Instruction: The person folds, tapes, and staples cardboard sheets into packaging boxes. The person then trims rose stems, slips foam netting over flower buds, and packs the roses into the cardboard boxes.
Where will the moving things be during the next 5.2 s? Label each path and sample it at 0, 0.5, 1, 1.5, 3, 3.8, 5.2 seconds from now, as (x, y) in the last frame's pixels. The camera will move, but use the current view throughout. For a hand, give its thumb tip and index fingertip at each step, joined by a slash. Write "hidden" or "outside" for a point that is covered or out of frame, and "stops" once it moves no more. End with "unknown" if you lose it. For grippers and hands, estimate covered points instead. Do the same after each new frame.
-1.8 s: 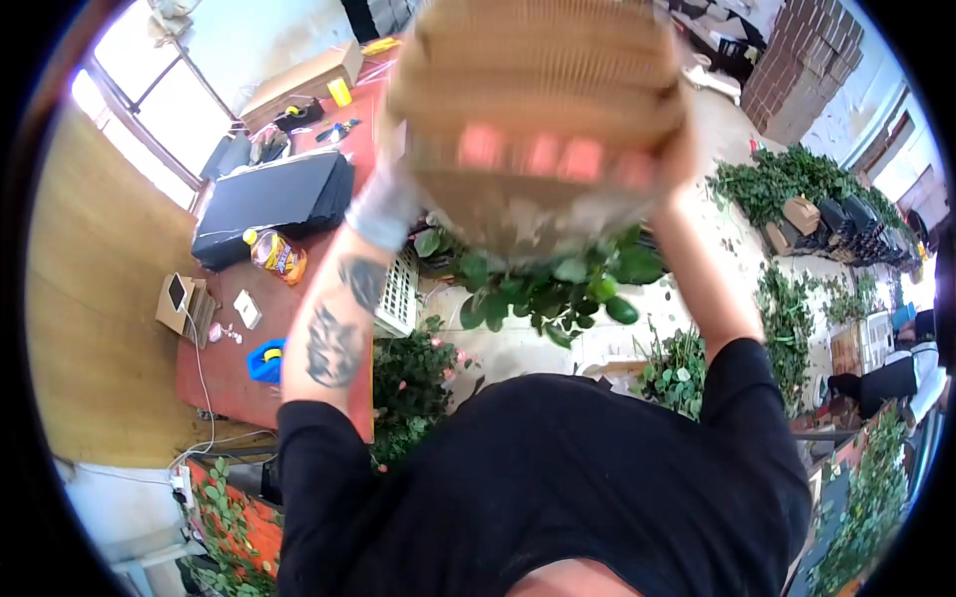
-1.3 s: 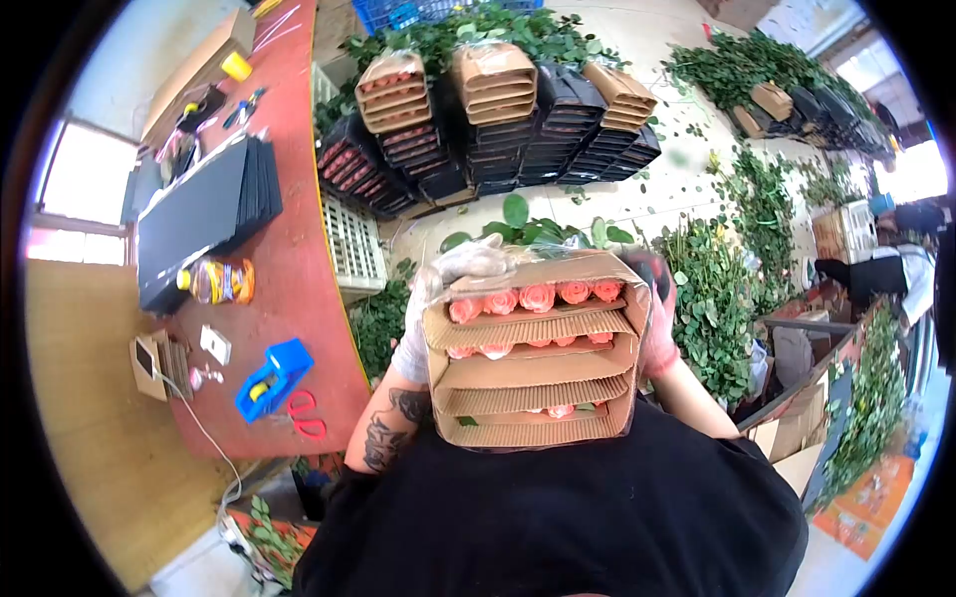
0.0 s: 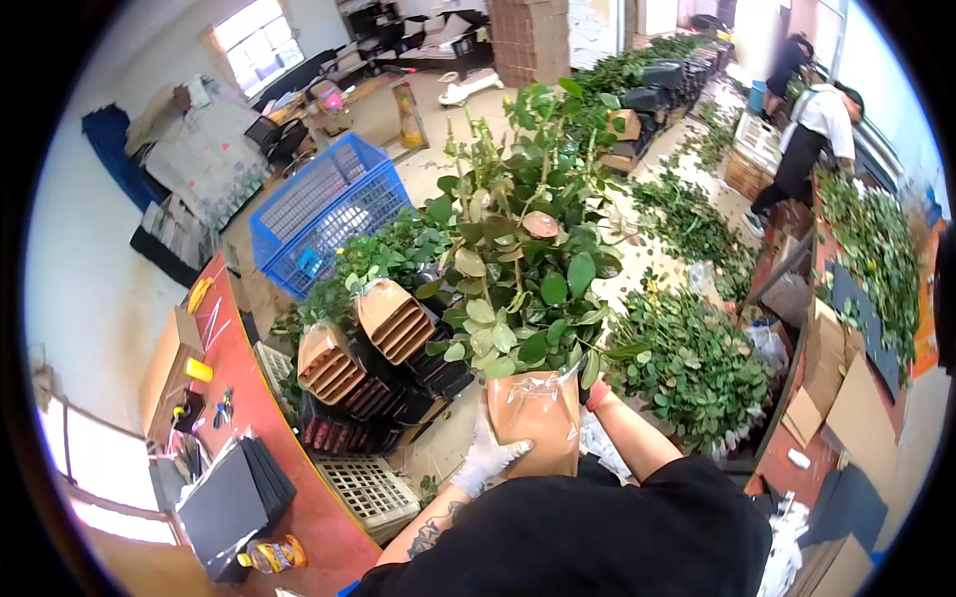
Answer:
rose bundle wrapped in brown cardboard: (533, 373) (532, 302) (461, 238) (427, 278) (422, 263) stops
left hand: (532, 442)/(484, 389) (502, 389)/(469, 331) (449, 285)/(408, 263) (423, 270)/(411, 262) (415, 263)/(407, 256) (408, 270)/(411, 256) (520, 485)/(516, 480)
right hand: (566, 341)/(546, 340) (540, 306)/(523, 303) (475, 209)/(463, 213) (436, 253)/(447, 257) (440, 237)/(438, 241) (532, 259)/(526, 260) (612, 520)/(606, 521)

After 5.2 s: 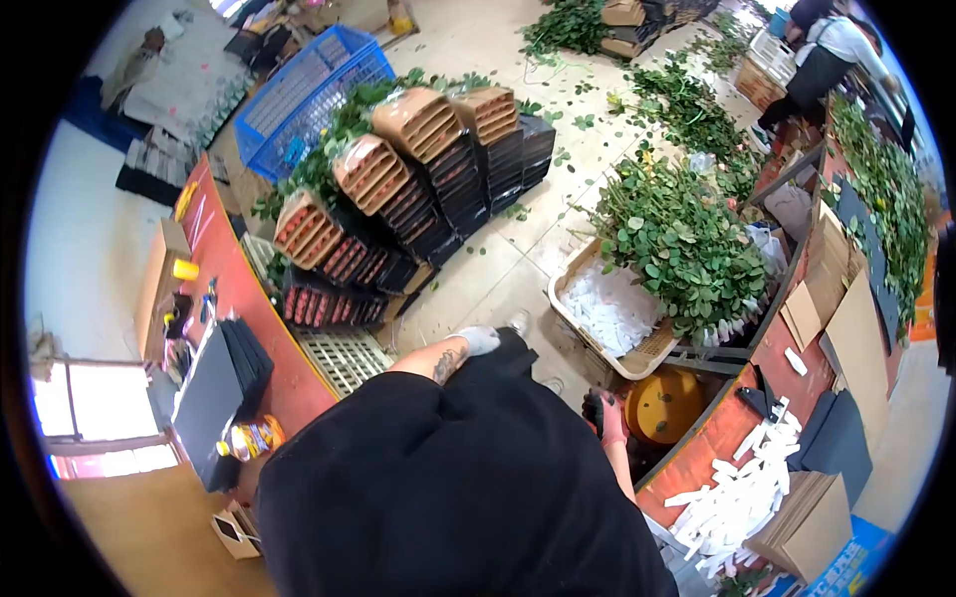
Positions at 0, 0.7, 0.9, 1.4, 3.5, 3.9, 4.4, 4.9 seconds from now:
left hand: (498, 344)/(496, 341) (581, 329)/(577, 326) (604, 414)/(603, 411) (524, 465)/(523, 455) (521, 495)/(516, 481) (571, 488)/(564, 480) (617, 462)/(613, 455) outside/(717, 596)
right hand: (595, 393)/(589, 393) (617, 471)/(621, 468) (588, 517)/(596, 517) (368, 537)/(370, 550) (250, 384)/(231, 386) (388, 585)/outside outside outside

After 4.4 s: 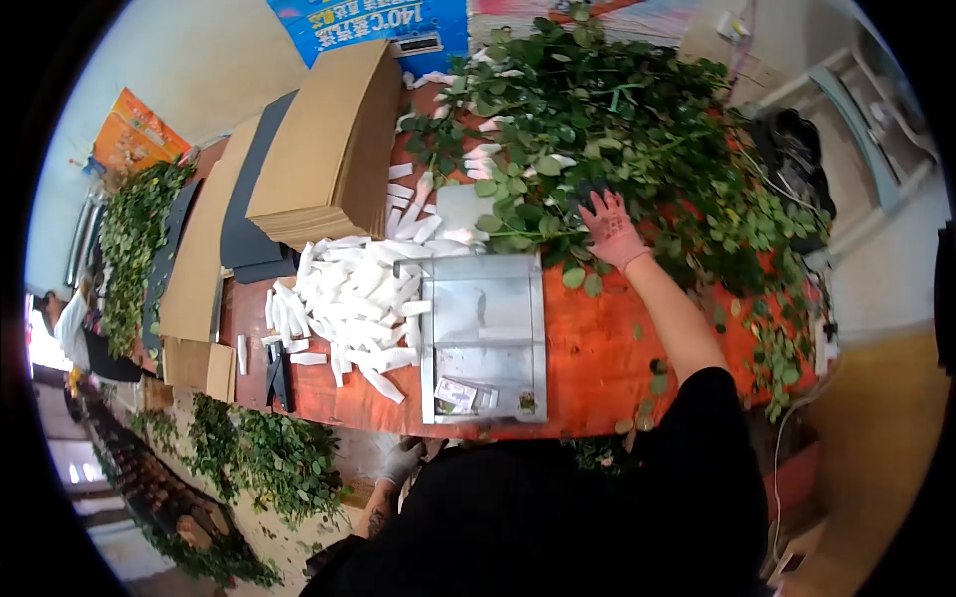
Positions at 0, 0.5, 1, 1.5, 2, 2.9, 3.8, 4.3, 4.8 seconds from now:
single leafy rose stem: (433, 157) (433, 157) (435, 142) (338, 37) (344, 71) (536, 145) hidden hidden hidden
small loose pile of leafy roses: (605, 149) (572, 128) (583, 125) (585, 119) (588, 107) (594, 119) (578, 134) stops
left hand: (423, 446)/(426, 443) (370, 284)/(381, 298) (432, 164)/(421, 161) (269, 28)/(271, 35) (295, 78)/(294, 77) (577, 182)/(577, 167) (300, 383)/(302, 371) (450, 534)/(454, 535) unknown
right hand: (585, 248)/(582, 208) (583, 196)/(576, 161) (586, 206)/(577, 175) (580, 161)/(578, 133) (573, 161)/(573, 134) (557, 230)/(560, 203) (568, 209)/(548, 204) (428, 466)/(427, 441) (335, 564)/(334, 555)

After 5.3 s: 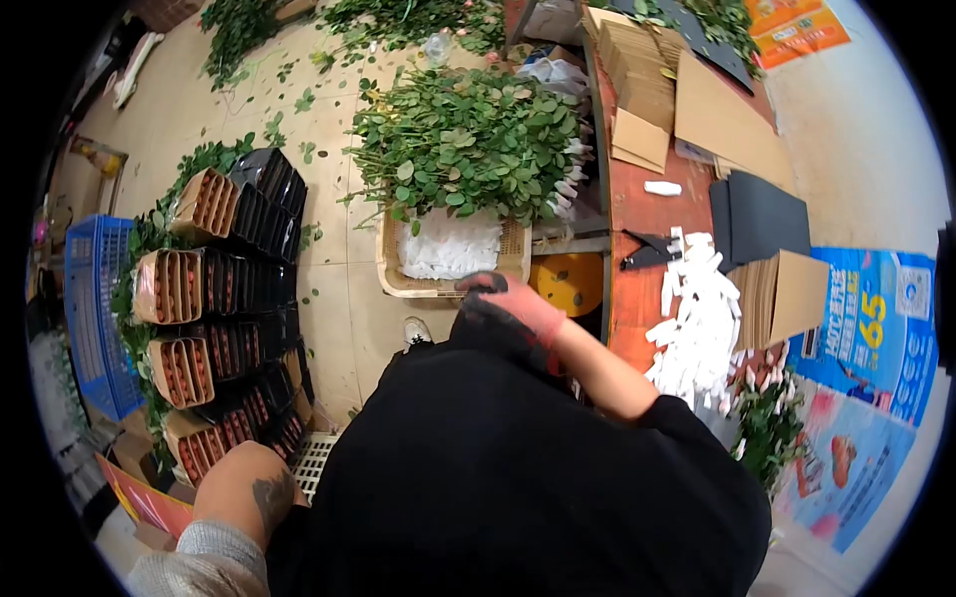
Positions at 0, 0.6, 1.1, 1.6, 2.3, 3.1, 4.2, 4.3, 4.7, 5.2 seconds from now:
large bunch of roses with foam-netted buds: (471, 145) (471, 126) (464, 135) (455, 147) (357, 153) (344, 224) hidden hidden (870, 407) (767, 467)
right hand: (473, 297)/(462, 289) (523, 158)/(521, 159) (527, 159)/(526, 158) (507, 136)/(507, 132) (354, 119)/(363, 109) (278, 260)/(290, 248) unknown

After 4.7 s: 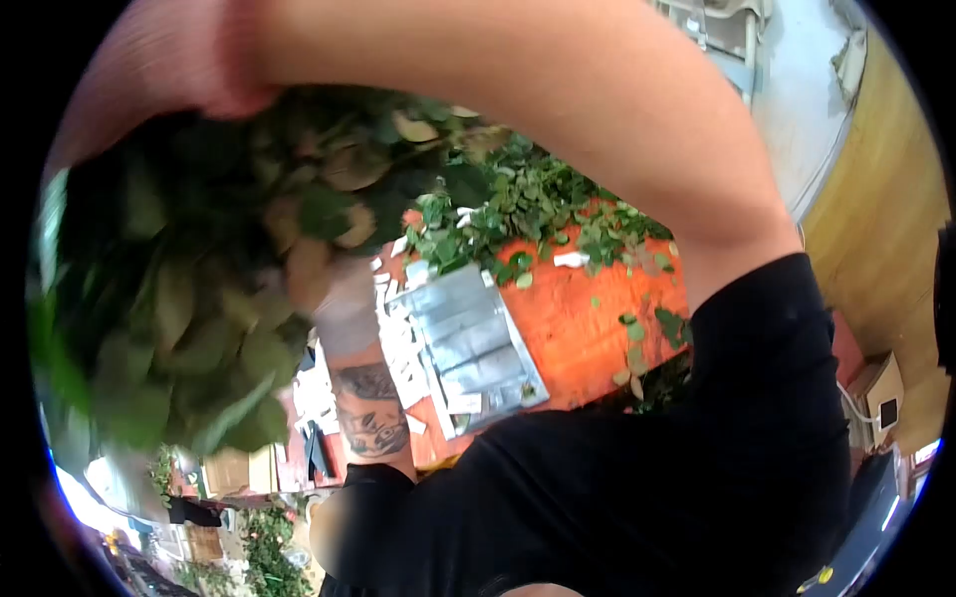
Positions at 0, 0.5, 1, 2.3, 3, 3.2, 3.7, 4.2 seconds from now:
large bunch of roses with foam-netted buds: (209, 254) (488, 142) (528, 187) stops
red-handled scissors: (732, 494) (732, 494) (732, 494) (732, 494) (718, 496) (718, 496) (561, 361) (482, 168)
left hand: (344, 221)/(326, 192) (460, 169)/(481, 156) (391, 366)/(417, 366) (617, 495)/(616, 498) (661, 527)/(660, 517) (644, 514)/(643, 505) (503, 378)/(515, 345) (447, 343)/(437, 322)
right hand: (91, 103)/(127, 66) (398, 65)/(415, 61) (511, 201)/(508, 201) (695, 555)/(700, 545) (714, 509)/(739, 494) (714, 513)/(736, 493) (549, 376)/(552, 334) (486, 160)/(475, 162)

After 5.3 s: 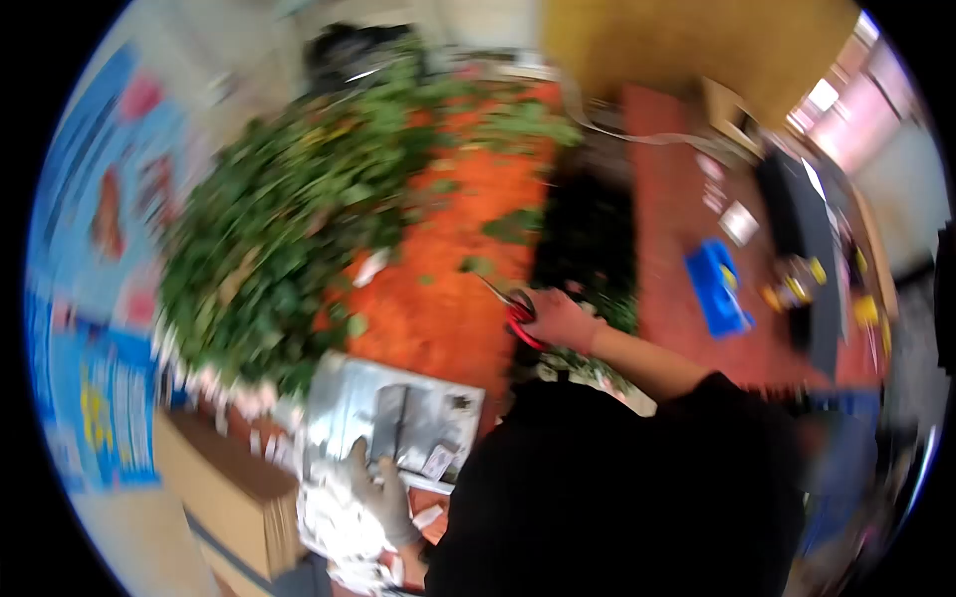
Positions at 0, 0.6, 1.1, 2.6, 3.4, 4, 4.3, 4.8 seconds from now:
red-handled scissors: (514, 310) (666, 264) stops
left hand: (383, 460)/(364, 443) (385, 450)/(364, 435) (374, 443)/(358, 435) (371, 448)/(364, 433) (367, 447)/(358, 431) (351, 525)/(329, 518) (280, 569)/(248, 567) (254, 544)/(237, 541)
right hand: (517, 322)/(524, 299) (656, 229)/(662, 228) (256, 242)/(255, 237) unknown

